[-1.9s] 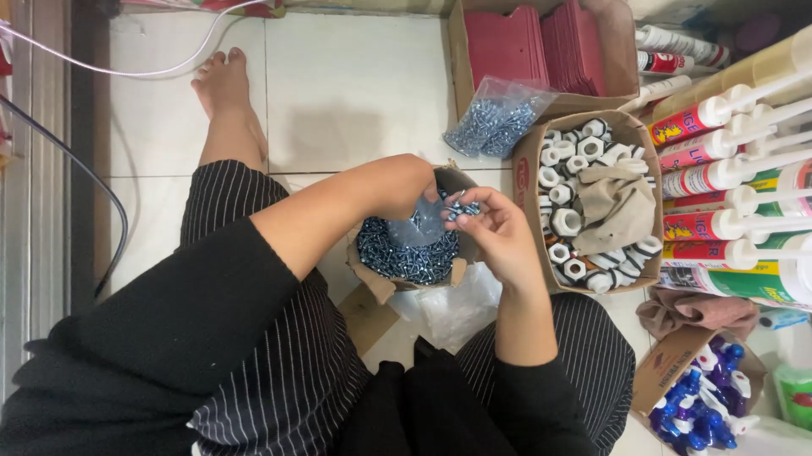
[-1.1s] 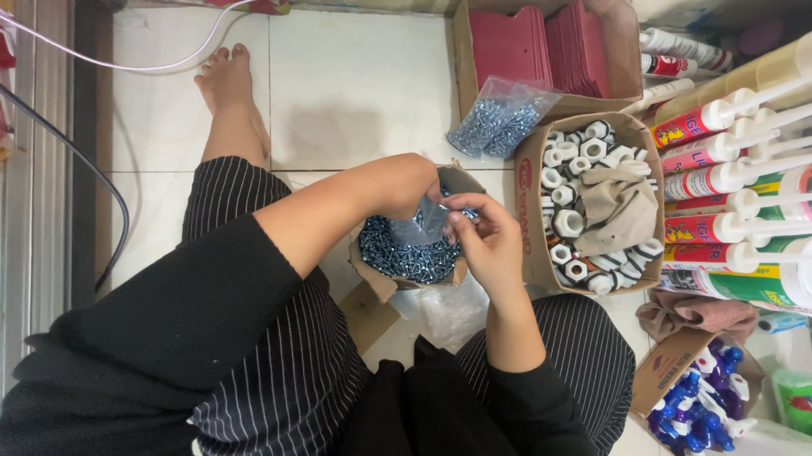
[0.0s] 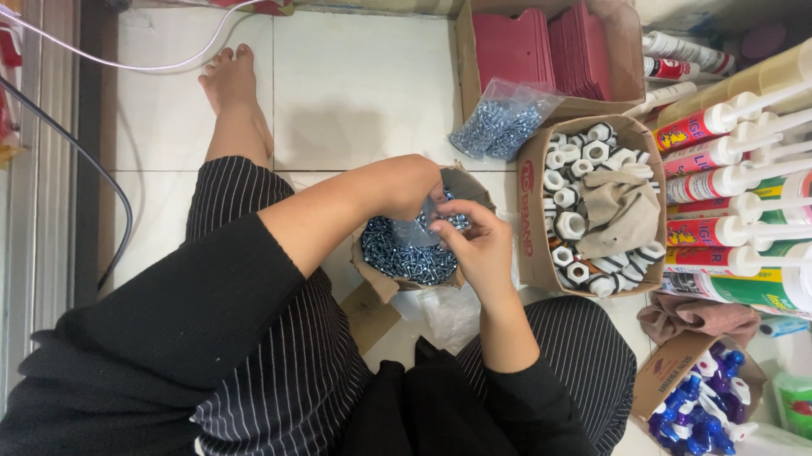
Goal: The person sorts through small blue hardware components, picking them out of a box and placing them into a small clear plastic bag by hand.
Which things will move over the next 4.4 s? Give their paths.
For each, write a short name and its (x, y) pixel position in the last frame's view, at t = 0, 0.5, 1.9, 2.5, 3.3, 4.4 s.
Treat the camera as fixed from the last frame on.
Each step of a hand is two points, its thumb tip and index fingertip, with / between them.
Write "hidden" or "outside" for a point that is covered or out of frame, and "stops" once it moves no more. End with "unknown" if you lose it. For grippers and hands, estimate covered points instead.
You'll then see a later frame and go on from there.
handful of blue screws: hidden hidden hidden hidden (459, 227) (448, 213)
right hand: (430, 224)/(439, 206) (454, 220)/(436, 197) (438, 228)/(442, 202) (421, 256)/(420, 262) (460, 228)/(463, 219) (457, 213)/(450, 202)

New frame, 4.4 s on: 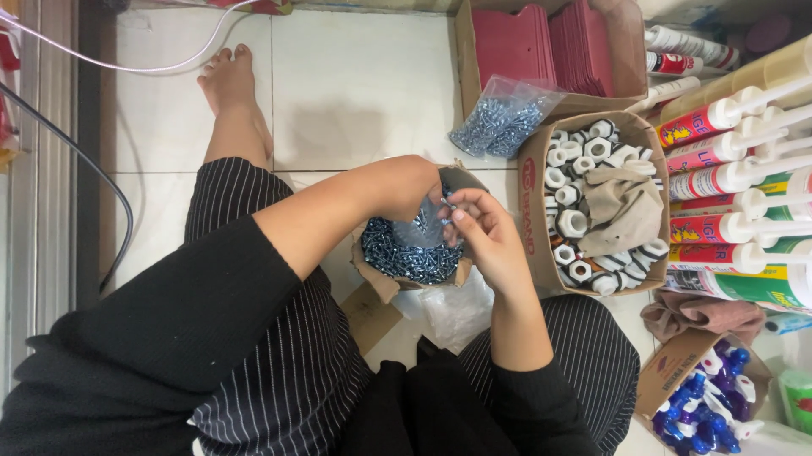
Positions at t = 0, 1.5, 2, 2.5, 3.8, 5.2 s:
right hand: (458, 211)/(451, 199) outside (416, 256)/(429, 235) (422, 253)/(426, 248) (454, 210)/(446, 210) (456, 222)/(436, 200)

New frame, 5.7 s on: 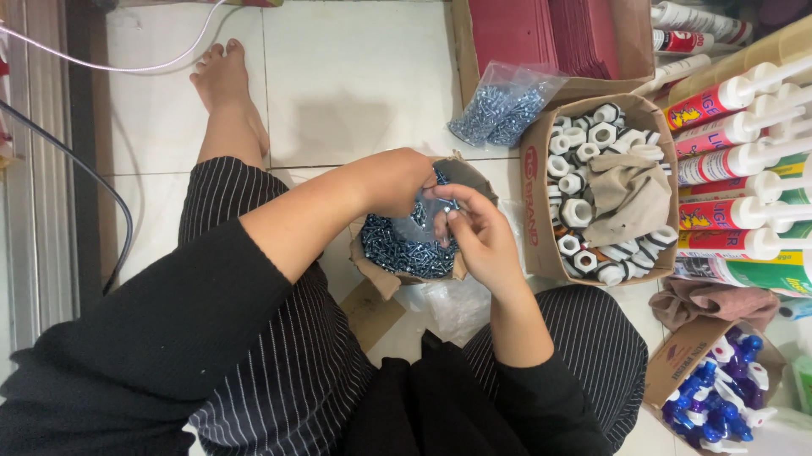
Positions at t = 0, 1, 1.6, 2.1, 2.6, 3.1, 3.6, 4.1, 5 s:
handful of blue screws: hidden hidden hidden hidden (460, 216) (469, 211) (450, 218) (445, 220) (436, 211)
right hand: (451, 213)/(437, 186) (472, 212)/(451, 173) (421, 250)/(435, 194) (427, 228)/(433, 228) (463, 221)/(453, 206) (472, 199)/(461, 199) (463, 195)/(438, 205) (445, 210)/(427, 206) (442, 219)/(453, 214)

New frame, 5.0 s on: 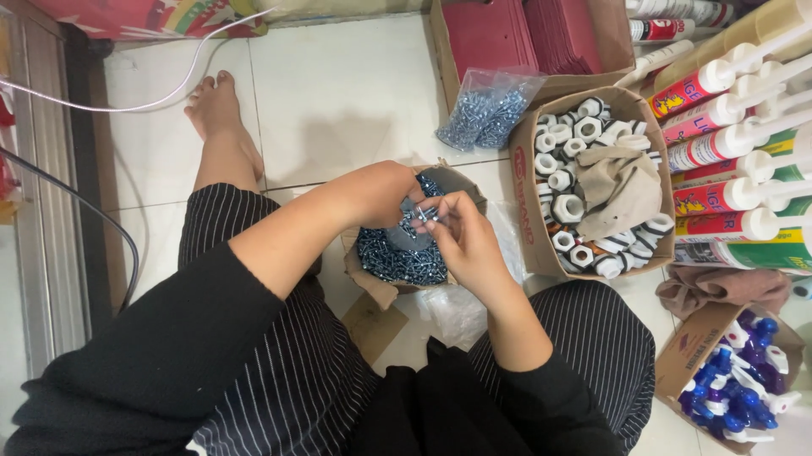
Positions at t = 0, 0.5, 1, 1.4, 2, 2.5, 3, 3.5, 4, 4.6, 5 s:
handful of blue screws: hidden hidden hidden hidden hidden (456, 232) (448, 231) (443, 215) (442, 221) (445, 217) (438, 216)
right hand: (431, 223)/(441, 217) (416, 229)/(420, 200) (424, 232)/(433, 188) (404, 281)/(431, 229) (428, 261)/(421, 246) (454, 206)/(444, 207) (444, 214)/(431, 205) (448, 221)/(430, 198) (441, 218)/(421, 208) (446, 231)/(436, 201) (431, 225)/(421, 209)

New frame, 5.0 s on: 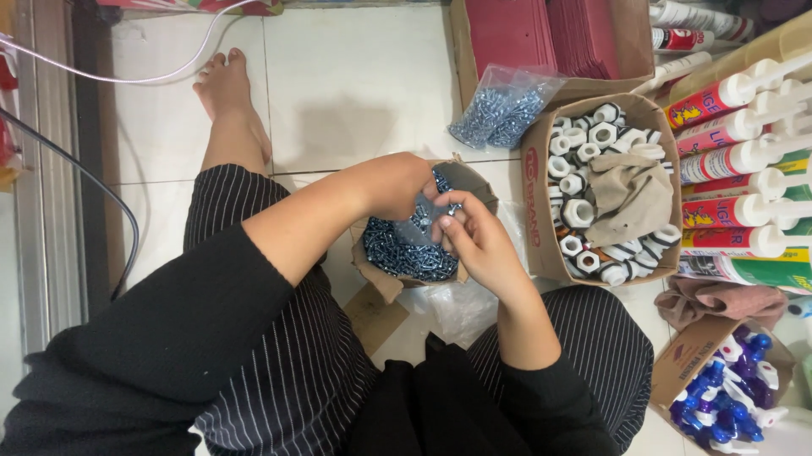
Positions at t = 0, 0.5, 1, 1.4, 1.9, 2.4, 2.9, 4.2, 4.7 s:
right hand: (445, 221)/(436, 203) (464, 220)/(452, 201) (454, 234)/(456, 208) (456, 204)/(449, 199) (456, 210)/(451, 216) (450, 224)/(438, 200) (434, 233)/(428, 193) (464, 205)/(451, 204) (459, 201)/(442, 204)

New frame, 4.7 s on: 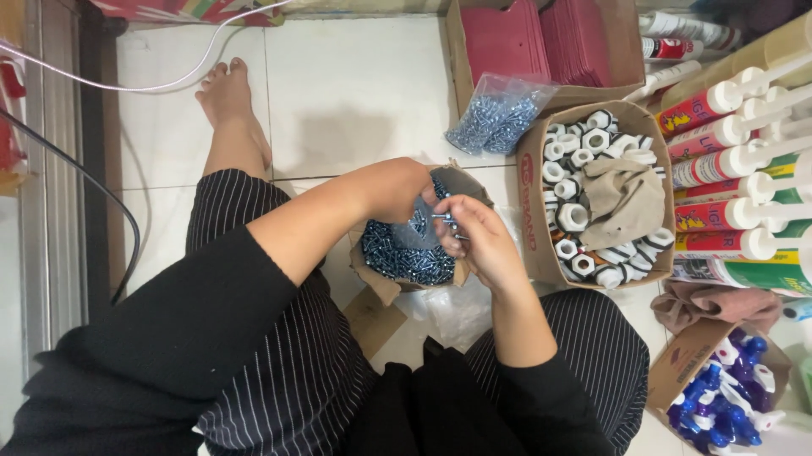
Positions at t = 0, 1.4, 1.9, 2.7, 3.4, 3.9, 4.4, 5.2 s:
right hand: (455, 202)/(439, 205) (452, 231)/(444, 207) (433, 231)/(428, 191) (413, 265)/(429, 240) (433, 252)/(429, 240) (467, 216)/(461, 204) (452, 215)/(438, 211) (451, 217)/(441, 199)

